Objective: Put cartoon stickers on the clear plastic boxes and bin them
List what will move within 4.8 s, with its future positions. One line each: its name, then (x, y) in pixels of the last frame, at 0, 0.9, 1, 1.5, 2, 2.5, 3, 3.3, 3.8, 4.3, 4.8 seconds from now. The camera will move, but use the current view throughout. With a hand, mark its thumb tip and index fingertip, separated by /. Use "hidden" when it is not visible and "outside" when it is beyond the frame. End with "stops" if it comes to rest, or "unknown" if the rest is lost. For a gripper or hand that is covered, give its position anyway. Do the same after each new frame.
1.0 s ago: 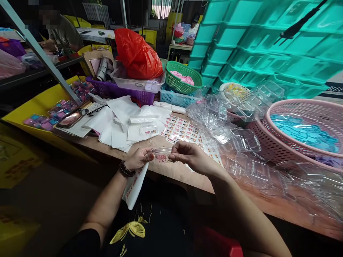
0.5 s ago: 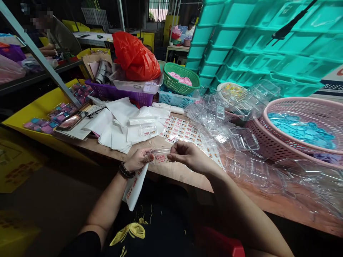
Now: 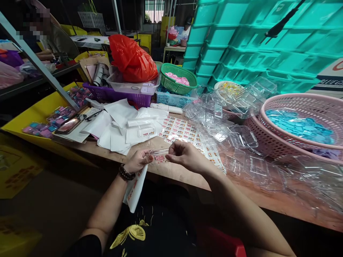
nearly empty white sticker sheet: (135, 188) (125, 178) (125, 177) (144, 155) (161, 170) (170, 179) (161, 185) (156, 188) (135, 181) (129, 186) (128, 186)
clear plastic box: (159, 155) (143, 145) (146, 131) stops
clear plastic box: hidden hidden hidden hidden hidden hidden (243, 136) (180, 139) (161, 143) (164, 153) (162, 150)
right hand: (162, 157)/(171, 156) (150, 142)/(145, 136) (149, 133)/(146, 122) (144, 158)/(147, 146) (162, 158)/(165, 156) (191, 159)/(188, 155) (232, 135)/(255, 127) (190, 146)/(201, 139) (200, 151)/(201, 152) (170, 161)/(179, 164) (166, 159)/(176, 162)

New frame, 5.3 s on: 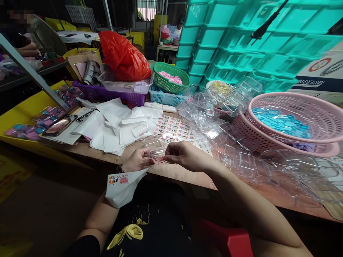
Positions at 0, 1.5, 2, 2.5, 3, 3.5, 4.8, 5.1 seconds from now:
nearly empty white sticker sheet: (123, 187) (144, 163) (151, 174) (149, 171) (115, 123) (110, 116) stops
clear plastic box: (156, 149) (144, 126) (144, 126) (144, 126) (144, 126) (144, 126) hidden hidden
clear plastic box: (153, 144) (153, 144) (153, 144) (153, 144) (153, 144) (153, 144) (138, 140) (137, 155)
left hand: (155, 161)/(159, 154) (113, 134)/(131, 139) (148, 153)/(145, 151) (148, 151)/(147, 151) (95, 112)/(97, 116) (162, 164)/(159, 140) (129, 137)/(131, 140) (144, 132)/(136, 121)
right hand: (161, 157)/(170, 160) (141, 159)/(145, 157) (150, 156)/(151, 156) (152, 154)/(152, 154) (170, 157)/(172, 159) (167, 165)/(161, 160) (143, 145)/(129, 131) (141, 162)/(143, 136)

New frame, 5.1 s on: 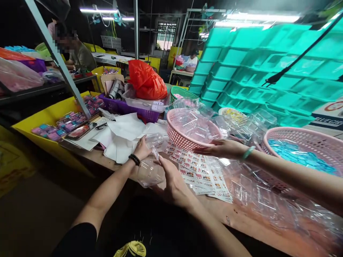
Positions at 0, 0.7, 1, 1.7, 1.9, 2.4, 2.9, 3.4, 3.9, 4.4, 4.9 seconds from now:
clear plastic box: hidden hidden hidden (177, 117) (174, 127) (172, 157) (178, 172) (176, 176) (169, 174) (167, 172) (167, 172)
stack of stickered clear boxes: (154, 141) (139, 151) (138, 149) (151, 142) (142, 152) stops
left hand: (156, 148)/(149, 136) (140, 164)/(137, 149) (140, 161)/(137, 148) (154, 141)/(149, 129) (173, 139)/(154, 115) (164, 154)/(167, 146) (171, 168)/(173, 159) (165, 171)/(171, 164) (159, 173)/(166, 162) stops
right hand: (154, 181)/(162, 155) (145, 156)/(138, 133) (142, 156)/(134, 134) (178, 118)/(178, 100) (184, 120)/(184, 103) (173, 170)/(193, 146) (170, 181)/(210, 160) (187, 183)/(187, 186) (175, 179)/(180, 185) (172, 178)/(178, 185) (170, 178)/(176, 183)

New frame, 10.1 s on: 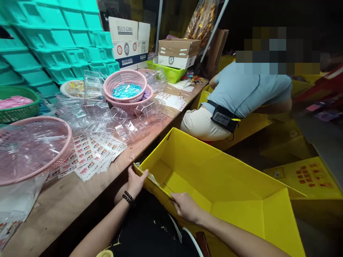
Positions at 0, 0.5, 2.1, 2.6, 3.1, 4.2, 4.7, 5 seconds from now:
stack of stickered clear boxes: hidden outside (151, 144) (164, 180) (167, 177) hidden hidden hidden
large empty yellow bin: (220, 193) hidden (183, 157) stops
left hand: (146, 170)/(136, 162) (7, 243)/outside unknown

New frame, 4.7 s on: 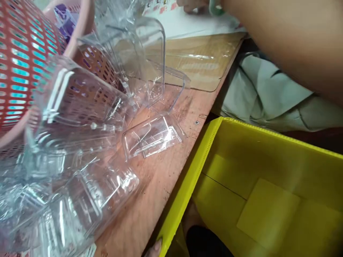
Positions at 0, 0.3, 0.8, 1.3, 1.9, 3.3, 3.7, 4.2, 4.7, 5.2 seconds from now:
stack of plain clear boxes: hidden hidden outside (65, 215) outside outside outside stops

